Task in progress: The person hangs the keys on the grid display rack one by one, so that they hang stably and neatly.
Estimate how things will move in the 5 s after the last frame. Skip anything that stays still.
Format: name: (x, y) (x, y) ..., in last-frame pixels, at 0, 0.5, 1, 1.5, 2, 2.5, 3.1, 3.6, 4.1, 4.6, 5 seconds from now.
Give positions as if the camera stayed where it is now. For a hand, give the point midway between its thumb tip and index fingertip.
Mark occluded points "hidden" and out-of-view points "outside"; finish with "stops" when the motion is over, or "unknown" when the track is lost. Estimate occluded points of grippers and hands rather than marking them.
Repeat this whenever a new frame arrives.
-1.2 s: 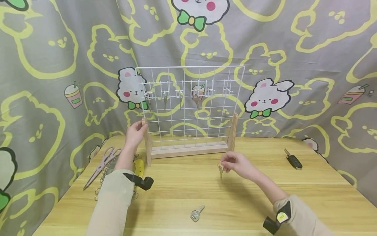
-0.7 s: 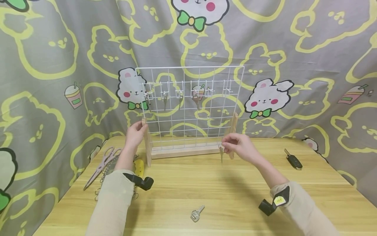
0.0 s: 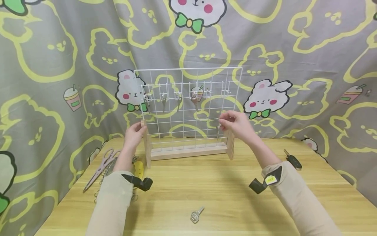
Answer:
small brass-toned key with ring: (220, 129) (216, 110) (213, 103) (211, 102) stops
right hand: (220, 121) (216, 103) (216, 92) (214, 93) (214, 101) (215, 125) (207, 165) (196, 198) (192, 217) stops

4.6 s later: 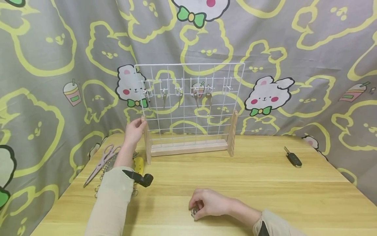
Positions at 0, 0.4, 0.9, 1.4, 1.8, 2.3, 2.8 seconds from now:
silver key with ring: (195, 211) (195, 213) (200, 206) (206, 185) (219, 162) (232, 134) (235, 112)
right hand: (192, 218) (194, 216) (196, 198) (207, 178) (221, 158) (234, 128) (237, 104)

